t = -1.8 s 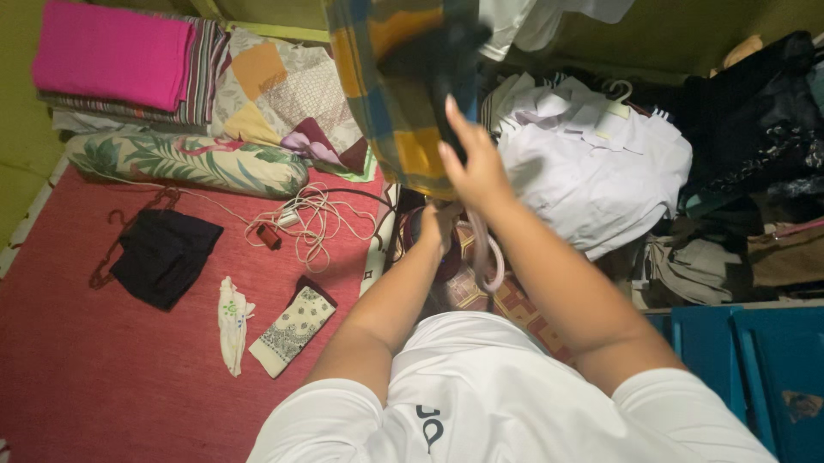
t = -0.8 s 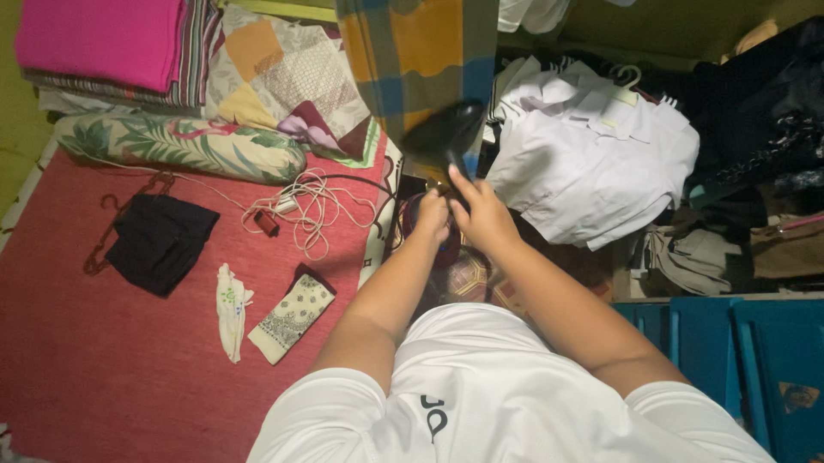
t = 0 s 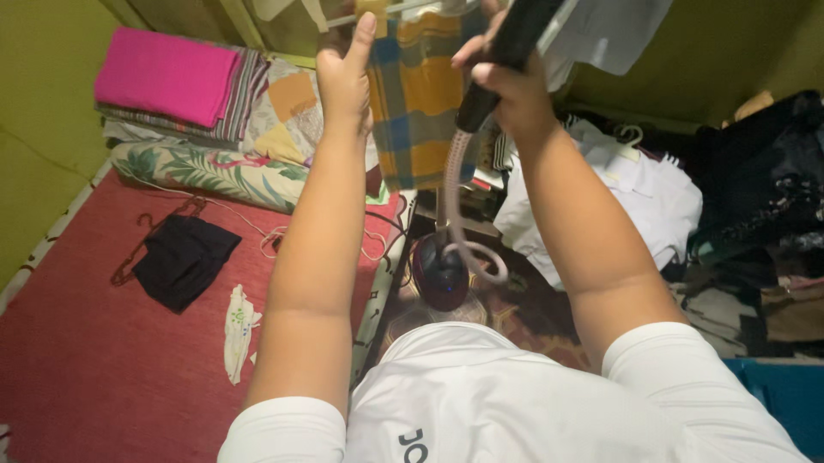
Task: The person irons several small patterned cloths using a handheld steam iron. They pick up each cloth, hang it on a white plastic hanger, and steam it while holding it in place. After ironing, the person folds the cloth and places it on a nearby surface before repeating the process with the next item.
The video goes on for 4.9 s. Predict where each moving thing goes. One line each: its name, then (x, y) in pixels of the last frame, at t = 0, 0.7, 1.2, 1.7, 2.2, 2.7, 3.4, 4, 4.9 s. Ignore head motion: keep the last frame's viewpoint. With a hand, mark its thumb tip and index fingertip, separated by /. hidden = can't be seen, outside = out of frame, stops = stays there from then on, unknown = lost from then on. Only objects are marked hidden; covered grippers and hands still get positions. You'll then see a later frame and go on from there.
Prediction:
black handheld steamer head with hose: (521, 32) (471, 78) (442, 155) (444, 179) (446, 181) (446, 201) (443, 221) (426, 250) (487, 94)
yellow, blue and grey plaid cloth: (422, 100) (418, 97) (432, 89) (430, 100) (431, 104) (436, 107) (443, 112) (440, 122) (430, 105)
left hand: (367, 25)/(364, 13) (368, 89)/(367, 77) (394, 191)/(391, 187) (387, 189)/(385, 186) (389, 188)/(385, 185) (390, 189)/(388, 186) (390, 201)/(388, 198) (396, 207)/(392, 203) (401, 216)/(396, 213)
right hand: (480, 76)/(488, 30) (462, 133)/(492, 98) (438, 192)/(461, 162) (440, 215)/(460, 186) (440, 216)/(460, 189) (445, 232)/(463, 205) (451, 240)/(453, 227) (438, 270)/(437, 248) (470, 139)/(492, 119)

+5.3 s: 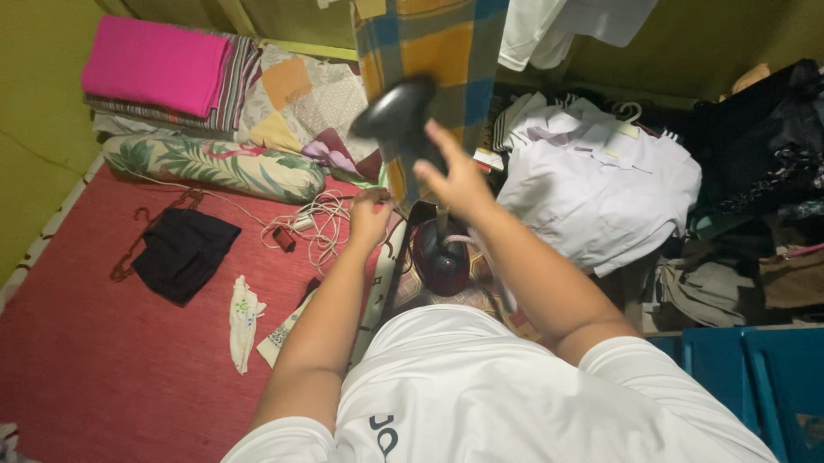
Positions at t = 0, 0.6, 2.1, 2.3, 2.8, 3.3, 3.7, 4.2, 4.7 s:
black handheld steamer head with hose: (403, 126) (476, 34) (611, 166) (601, 168) (597, 140) (606, 173) stops
yellow, blue and grey plaid cloth: (431, 64) (424, 97) (435, 66) (435, 66) (435, 66) (418, 80) (452, 81) (406, 134) (347, 211)
left hand: (391, 202)/(387, 197) (394, 200)/(388, 198) (444, 224)/(441, 217) (448, 218)/(444, 210) (470, 165)/(473, 156) (512, 24)/outside (495, 90)/(497, 76) (347, 149)/(352, 141) (281, 227)/(298, 221)
right hand: (425, 161)/(442, 117) (454, 97)/(493, 51) (621, 176)/(629, 183) (611, 182)/(625, 186) (600, 139)/(616, 127) outside outside (370, 2)/outside unknown

